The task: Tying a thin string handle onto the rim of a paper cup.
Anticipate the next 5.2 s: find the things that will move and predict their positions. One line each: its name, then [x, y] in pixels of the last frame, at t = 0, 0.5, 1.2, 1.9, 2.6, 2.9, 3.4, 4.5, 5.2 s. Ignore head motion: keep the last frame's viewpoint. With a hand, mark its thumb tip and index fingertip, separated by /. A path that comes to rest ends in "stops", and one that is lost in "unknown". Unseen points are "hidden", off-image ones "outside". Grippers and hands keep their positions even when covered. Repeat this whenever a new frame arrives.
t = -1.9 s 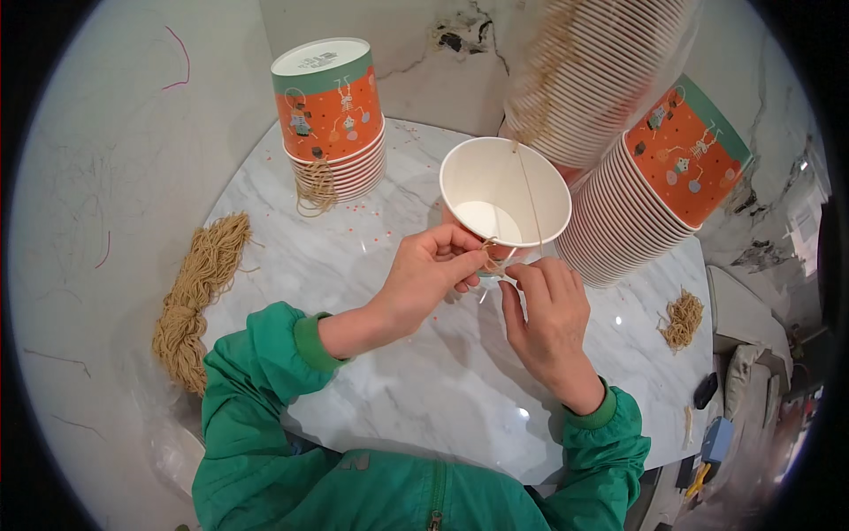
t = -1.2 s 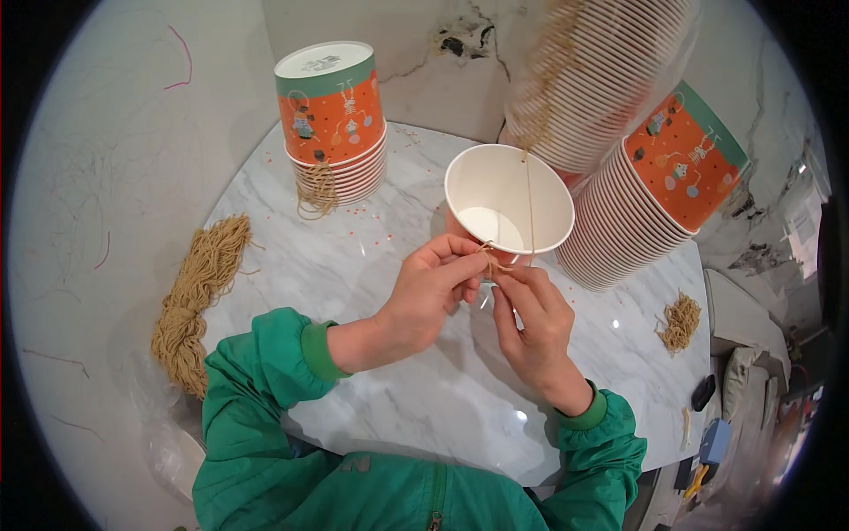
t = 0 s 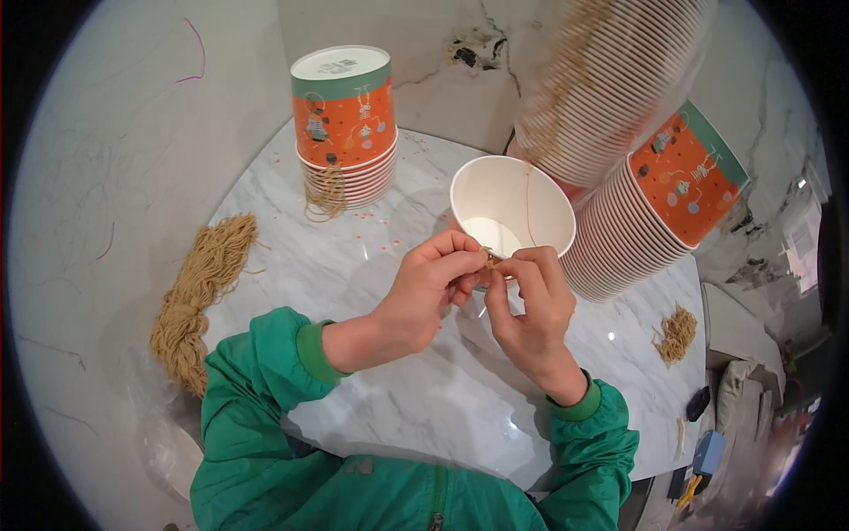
thin tan string handle: [517, 260] [527, 259] [522, 253] [520, 239] [513, 249] [516, 254] [515, 253] [527, 267] [527, 268]
left hand: [478, 253]/[476, 257] [486, 265]/[485, 272] [482, 279]/[478, 274] [468, 279]/[477, 270] [473, 272]/[474, 260] [474, 269]/[473, 248] [475, 273]/[481, 253] [480, 288]/[495, 276] [486, 279]/[496, 272]
right hand: [498, 278]/[503, 268] [491, 295]/[492, 286] [494, 283]/[502, 277] [497, 277]/[499, 267] [489, 273]/[498, 265] [496, 286]/[501, 274] [490, 287]/[499, 271] [512, 299]/[513, 291] [518, 295]/[516, 286]

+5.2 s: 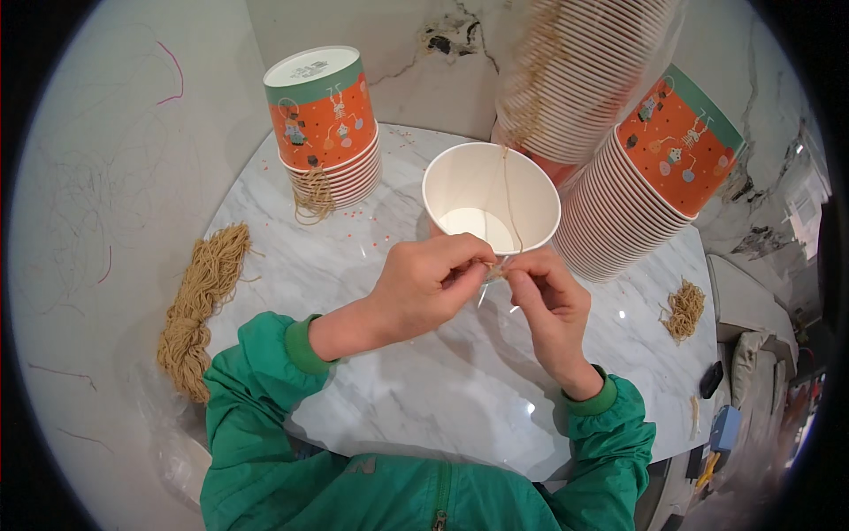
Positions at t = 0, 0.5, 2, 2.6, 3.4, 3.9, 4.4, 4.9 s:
thin tan string handle: [517, 252] [502, 252] [531, 259] [531, 258] [539, 252] stops
left hand: [475, 267]/[485, 259] [481, 259]/[484, 252] [474, 273]/[494, 260] [485, 269]/[492, 260] [473, 273]/[482, 265] [476, 283]/[483, 280] [479, 280]/[485, 271] [487, 272]/[492, 264]
right hand: [510, 281]/[507, 272] [499, 283]/[518, 240] [519, 285]/[519, 274] [522, 279]/[518, 267] [521, 277]/[517, 263] [523, 278]/[517, 267] stops

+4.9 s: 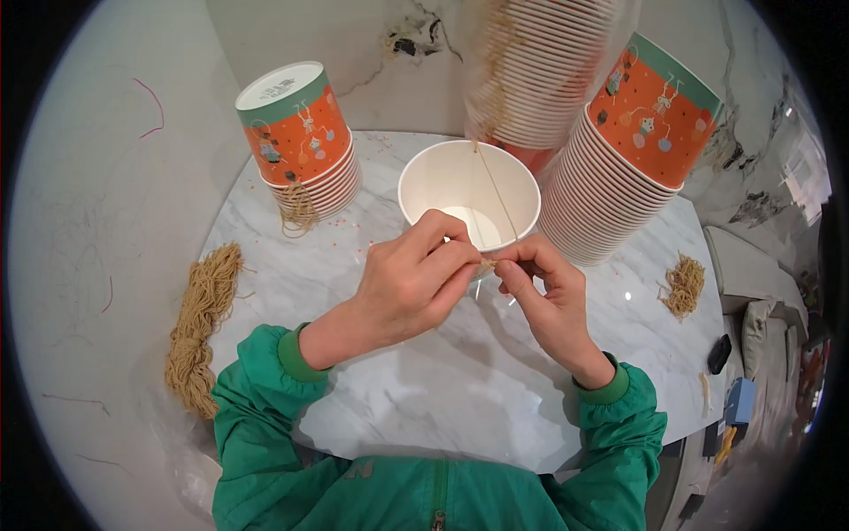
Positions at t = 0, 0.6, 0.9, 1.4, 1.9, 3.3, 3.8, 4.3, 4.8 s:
thin tan string handle: [512, 242] [508, 234] [499, 232] [494, 227] [499, 232] [508, 237] stops
left hand: [465, 267]/[467, 259] [469, 258]/[479, 237] [470, 257]/[472, 249] [470, 252]/[468, 249] [473, 254]/[474, 250] [463, 240]/[465, 242] [469, 250]/[474, 250] [472, 257]/[479, 246] [494, 253]/[493, 245]
right hand: [504, 269]/[499, 262] [512, 248]/[503, 251] [507, 247]/[498, 250] [510, 252]/[502, 225] [510, 249]/[502, 241] [501, 263]/[499, 257] [521, 247]/[520, 248] stops

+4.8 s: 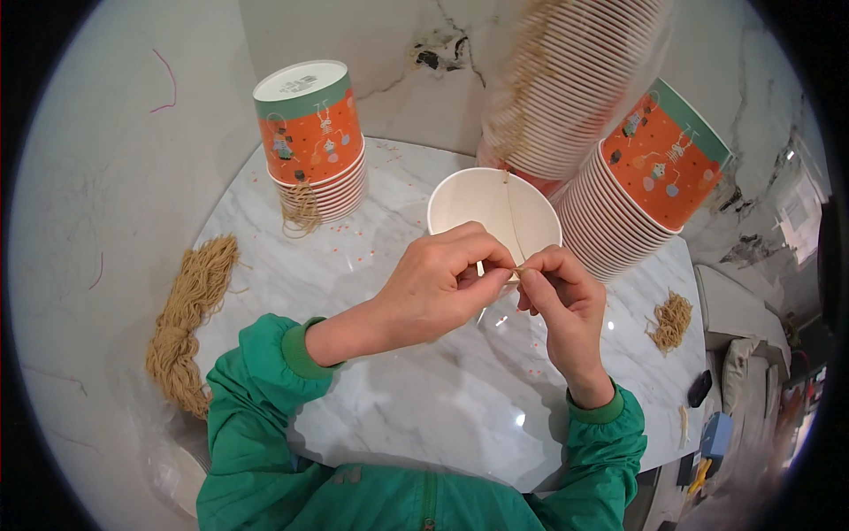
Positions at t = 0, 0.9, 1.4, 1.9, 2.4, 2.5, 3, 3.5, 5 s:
left hand: [500, 278]/[500, 269] [493, 275]/[501, 268] [471, 262]/[481, 259] [464, 282]/[460, 298] [466, 274]/[466, 291] [473, 282]/[472, 294] [479, 289]/[475, 293] stops
right hand: [529, 276]/[522, 275] [540, 272]/[543, 267] [509, 299]/[512, 285] [498, 311]/[497, 301] [494, 315]/[494, 306] [495, 309]/[496, 303] [495, 309]/[496, 303] [494, 308]/[495, 307] [495, 303]/[494, 292]

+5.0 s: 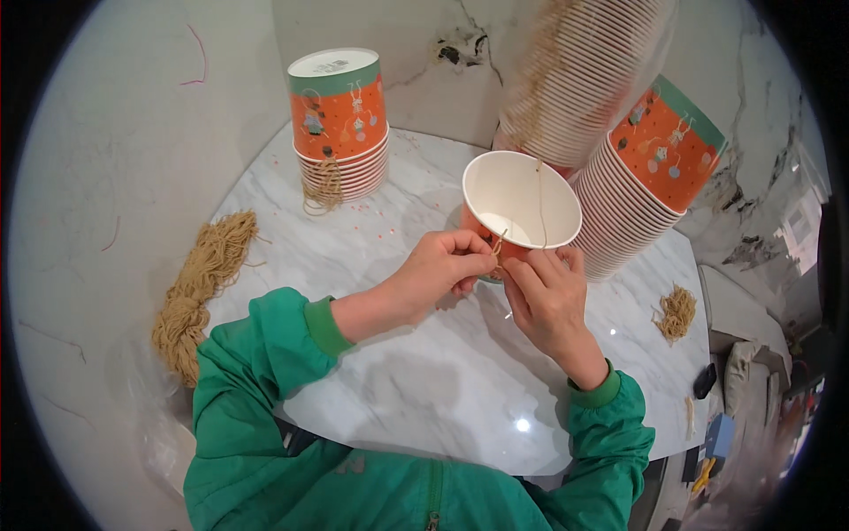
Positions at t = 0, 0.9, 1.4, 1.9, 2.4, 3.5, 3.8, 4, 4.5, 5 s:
orange and green paper cup: [519, 210] [519, 213] [521, 213] [518, 211] [519, 210] [524, 209] [527, 211] [527, 208] [504, 209] [497, 206]
left hand: [494, 262]/[489, 266] [489, 242]/[484, 249] [503, 256]/[501, 264] [492, 248]/[492, 256] [497, 251]/[496, 261] [491, 253]/[487, 257] [468, 243]/[473, 231] [497, 245]/[514, 230] [472, 222]/[478, 213] [439, 218]/[443, 208]
right hand: [511, 278]/[511, 265] [514, 287]/[506, 267] [514, 305]/[510, 285] [511, 304]/[507, 285] [506, 291]/[501, 270] [507, 287]/[505, 269] [506, 282]/[506, 271] [508, 283]/[506, 272] [533, 264]/[541, 259] [544, 252]/[551, 240]

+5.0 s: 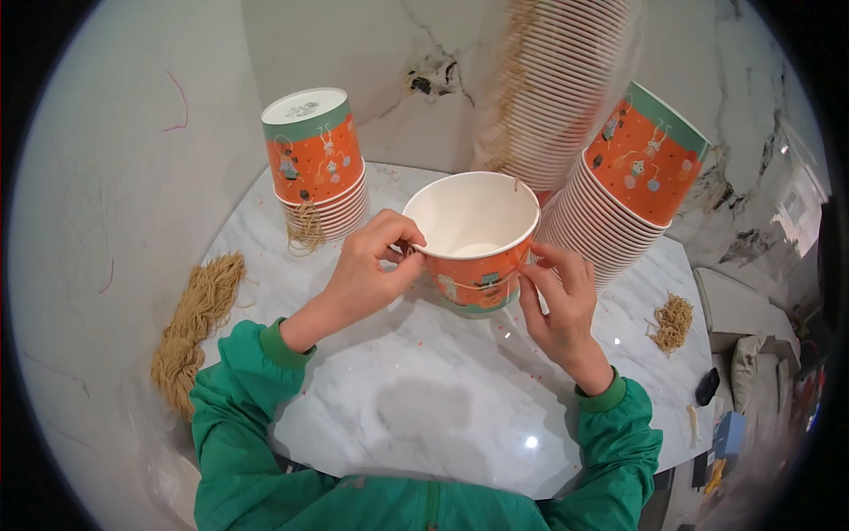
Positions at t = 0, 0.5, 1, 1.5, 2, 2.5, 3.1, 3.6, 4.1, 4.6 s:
orange and green paper cup: [472, 239] [468, 238] [464, 235] [433, 261] [443, 259] [439, 263] [424, 201] [447, 206] [446, 230] [454, 225]
thin tan string handle: [499, 283] [472, 294] [527, 208] [491, 224] [473, 273] [497, 265] [465, 263] [466, 275] [445, 264] [437, 259]
left hand: [416, 255]/[419, 245] [406, 260]/[411, 247] [398, 269]/[411, 260] [480, 213]/[485, 229] [459, 224]/[466, 251] [455, 236]/[457, 257] [458, 243]/[457, 259] [458, 247]/[459, 263] [417, 198]/[430, 213] [427, 197]/[434, 219]
right hand: [525, 280]/[530, 268] [532, 223]/[537, 209] [523, 247]/[528, 223] [499, 273]/[508, 255] [483, 295]/[490, 294] [515, 265]/[513, 268] [467, 272]/[484, 255] [477, 280]/[486, 268] [517, 237]/[523, 220] [517, 234]/[520, 231]

